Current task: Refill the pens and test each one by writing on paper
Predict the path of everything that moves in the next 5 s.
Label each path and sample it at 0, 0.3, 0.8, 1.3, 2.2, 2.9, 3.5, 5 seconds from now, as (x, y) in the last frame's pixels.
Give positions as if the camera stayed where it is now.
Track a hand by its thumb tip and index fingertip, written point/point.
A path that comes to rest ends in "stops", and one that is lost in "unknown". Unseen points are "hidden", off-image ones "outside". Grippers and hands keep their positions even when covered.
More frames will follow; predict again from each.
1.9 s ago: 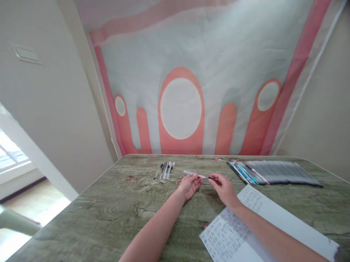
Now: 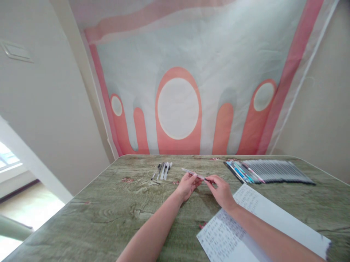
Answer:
translucent pen barrel: (194, 174) (194, 174) (194, 174) (194, 173) (193, 173) (194, 173) (195, 174) (259, 168)
small black pen end plug: (206, 179) (206, 180) hidden hidden (207, 178) (207, 178) hidden (276, 165)
left hand: (197, 175)/(195, 176) (197, 175)/(195, 176) (197, 175)/(196, 176) (197, 175)/(196, 175) (197, 174)/(196, 175) (196, 174)/(196, 174) (197, 175)/(198, 175) (219, 219)/(218, 197)
right hand: (208, 182)/(206, 181) (208, 182)/(206, 181) (209, 180)/(208, 184) (209, 180)/(208, 183) (209, 180)/(208, 181) (210, 179)/(209, 184) (209, 180)/(208, 183) (244, 170)/(244, 172)

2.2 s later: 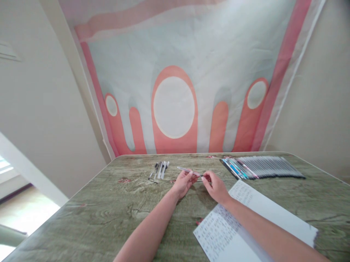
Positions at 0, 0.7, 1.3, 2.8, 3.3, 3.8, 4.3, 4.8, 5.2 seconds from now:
translucent pen barrel: (189, 172) (190, 172) (191, 172) (252, 164) (282, 188) (278, 188) stops
sheet of paper with handwriting: (252, 229) (252, 229) (252, 229) (249, 230) (244, 224) stops
small black pen end plug: (202, 175) (203, 175) hidden (268, 161) (304, 189) (294, 185) (296, 185) (295, 184) (293, 184)
left hand: (193, 173)/(192, 173) (192, 172)/(192, 173) (193, 173)/(194, 173) (214, 215)/(214, 194) (208, 195)/(204, 185) stops
right hand: (205, 178)/(204, 178) (206, 177)/(204, 182) (204, 178)/(204, 181) (238, 167)/(238, 169) (265, 187)/(266, 190) (265, 189)/(267, 194) stops

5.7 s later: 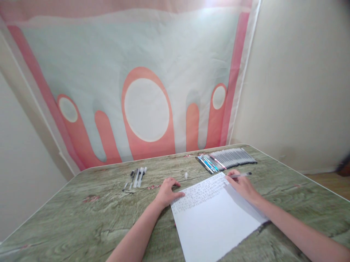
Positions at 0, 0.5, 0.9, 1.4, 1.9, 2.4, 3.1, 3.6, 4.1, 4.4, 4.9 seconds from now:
translucent pen barrel: (238, 175) (189, 178) (186, 182) (185, 183) (186, 182) (185, 182) (185, 182) (191, 173) stops
small black pen end plug: (250, 173) (195, 186) (191, 191) (190, 193) (190, 192) (191, 198) (190, 197) (202, 171) stops
left hand: (184, 195)/(180, 187) (183, 194)/(180, 188) (180, 190)/(180, 188) (179, 188)/(179, 187) (178, 187)/(179, 186) (179, 179)/(182, 182) (177, 179)/(178, 181) (173, 177)/(174, 181) stops
right hand: (227, 177)/(227, 179) (186, 176)/(182, 175) (182, 180)/(178, 177) (182, 180)/(178, 178) (183, 179)/(178, 177) (182, 180)/(177, 175) (182, 179)/(177, 173) (184, 174)/(183, 174) stops

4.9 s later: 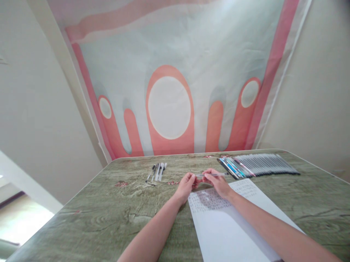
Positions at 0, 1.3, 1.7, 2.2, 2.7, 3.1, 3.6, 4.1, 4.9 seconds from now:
translucent pen barrel: (212, 175) (212, 175) (212, 174) (213, 174) (210, 177) (203, 180) (207, 189) (205, 189) (204, 188)
small black pen end plug: (226, 173) (225, 172) (227, 172) (226, 173) (212, 185) (209, 196) (218, 200) (215, 199) (213, 201)
left hand: (195, 176)/(196, 180) (196, 177)/(198, 181) (198, 179)/(198, 177) (200, 182)/(199, 177) (198, 179)/(196, 175) (199, 180)/(198, 176) (191, 174)/(189, 172) (192, 176)/(191, 172) (197, 177)/(193, 172)
right hand: (206, 175)/(205, 175) (206, 175)/(205, 177) (208, 172)/(206, 174) (207, 173)/(205, 175) (206, 179)/(205, 171) (201, 183)/(196, 175) (201, 189)/(195, 185) (200, 187)/(195, 185) (199, 185)/(197, 186)

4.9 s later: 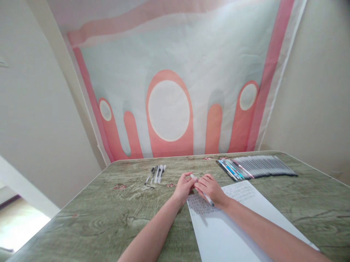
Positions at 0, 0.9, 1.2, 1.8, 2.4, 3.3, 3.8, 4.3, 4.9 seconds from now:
translucent pen barrel: (203, 191) (193, 184) (194, 185) (216, 168) (222, 168) (224, 171) stops
sheet of paper with handwriting: (241, 223) (241, 223) (241, 223) (237, 217) stops
clear pen cap: (193, 177) (184, 173) (186, 172) (210, 160) (215, 162) hidden hidden hidden hidden
small black pen end plug: (212, 204) (203, 195) (203, 199) hidden hidden hidden hidden hidden hidden
left hand: (196, 179)/(192, 175) (188, 174)/(184, 171) (189, 175)/(185, 170) (204, 192)/(202, 184) (206, 200)/(204, 190) (208, 202)/(209, 197) (207, 202)/(210, 197) (206, 201)/(209, 196) (175, 179)/(176, 174)
right hand: (198, 188)/(196, 188) (201, 184)/(196, 180) (198, 189)/(198, 184) (221, 174)/(222, 176) (226, 172)/(227, 171) unknown

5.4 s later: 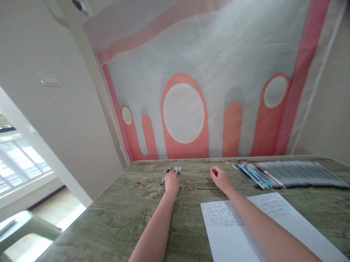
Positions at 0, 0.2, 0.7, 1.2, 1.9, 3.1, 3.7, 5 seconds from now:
translucent pen barrel: (177, 170) (177, 171) (183, 175) (193, 177) (201, 179) (197, 179) (201, 174) (179, 170)
left hand: (178, 178)/(178, 176) (178, 178)/(179, 177) (180, 179)/(183, 179) (190, 182)/(192, 181) (199, 187)/(201, 185) (195, 185)/(193, 187) (202, 182)/(203, 182) (183, 171)/(186, 169)
right hand: (213, 173)/(211, 172) (213, 173)/(211, 172) (213, 173)/(210, 173) (208, 176)/(205, 172) (207, 177)/(203, 177) (208, 175)/(205, 173) (204, 174)/(202, 177) (199, 182)/(201, 185)

